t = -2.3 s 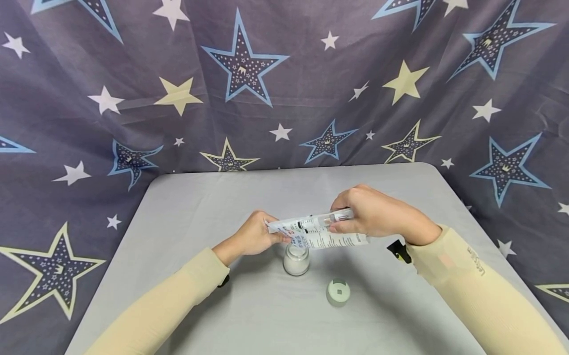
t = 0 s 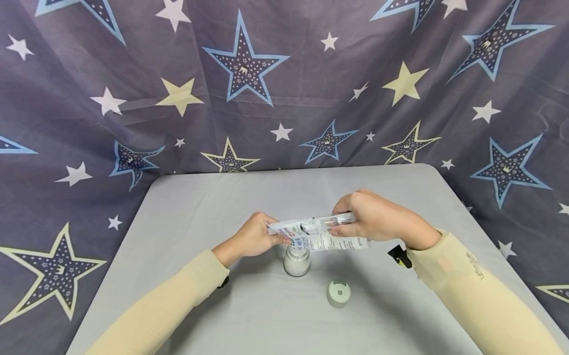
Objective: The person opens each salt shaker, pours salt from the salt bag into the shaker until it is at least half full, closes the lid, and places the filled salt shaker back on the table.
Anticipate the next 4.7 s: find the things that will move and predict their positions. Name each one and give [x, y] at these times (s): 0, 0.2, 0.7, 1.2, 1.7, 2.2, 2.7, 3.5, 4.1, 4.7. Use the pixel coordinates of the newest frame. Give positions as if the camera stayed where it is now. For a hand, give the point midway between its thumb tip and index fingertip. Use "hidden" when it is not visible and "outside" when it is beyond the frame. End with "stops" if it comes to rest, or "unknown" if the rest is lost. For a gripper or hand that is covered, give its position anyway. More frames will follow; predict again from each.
white plastic salt bag: [319, 233] [320, 233] [324, 235] [330, 237] [334, 239] [331, 239] [331, 236] [334, 235] [338, 229] [345, 219]
left hand: [285, 239] [285, 239] [288, 237] [290, 235] [294, 233] [298, 229] [304, 224] [319, 219] [323, 210] [334, 198]
right hand: [327, 230] [330, 231] [339, 236] [344, 244] [344, 250] [339, 254] [332, 249] [327, 246] [326, 238] [329, 225]

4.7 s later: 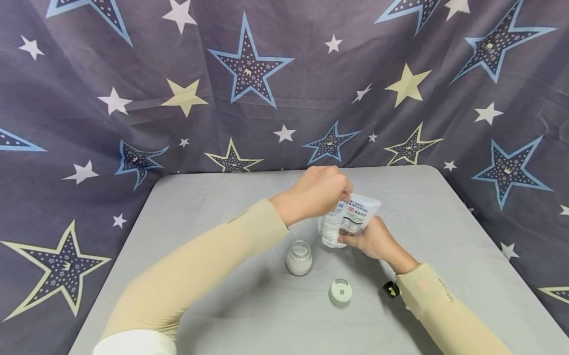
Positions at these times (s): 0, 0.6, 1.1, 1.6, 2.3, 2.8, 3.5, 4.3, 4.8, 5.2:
left hand: [337, 199] [340, 189] [339, 188] [337, 192] [340, 191] [326, 190] [293, 201] [266, 216] [257, 226] [254, 234]
right hand: [332, 225] [336, 214] [337, 215] [336, 218] [336, 219] [338, 218] [345, 218] [352, 223] [355, 226] [355, 231]

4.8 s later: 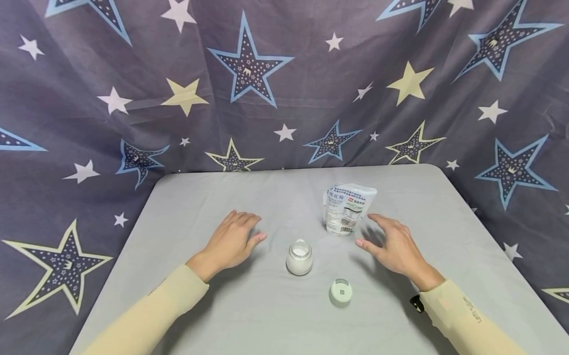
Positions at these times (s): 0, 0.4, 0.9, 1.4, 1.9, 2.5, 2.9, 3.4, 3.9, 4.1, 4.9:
pale green shaker lid: [340, 292] [340, 292] [340, 292] [340, 292] [340, 292] [340, 292] [341, 292] [340, 279] [336, 271] [336, 268] [337, 260]
left hand: [257, 225] [254, 234] [260, 243] [262, 247] [264, 248] [266, 248] [269, 251] [275, 257] [281, 258] [284, 258] [293, 261]
right hand: [355, 226] [355, 231] [355, 238] [345, 258] [338, 278] [332, 292] [330, 293] [330, 279] [327, 271] [327, 269] [327, 260]

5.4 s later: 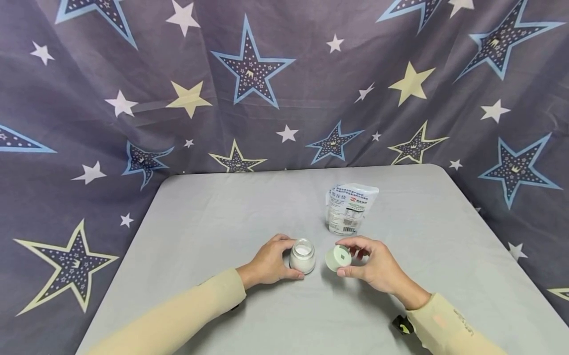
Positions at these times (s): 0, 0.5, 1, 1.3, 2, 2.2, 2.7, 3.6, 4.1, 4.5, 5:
pale green shaker lid: [339, 258] [337, 257] [336, 255] [336, 254] [333, 248] [330, 247] [322, 244] [317, 243] stops
right hand: [329, 258] [328, 257] [326, 254] [327, 253] [324, 248] [322, 247] [314, 244] [307, 243] stops

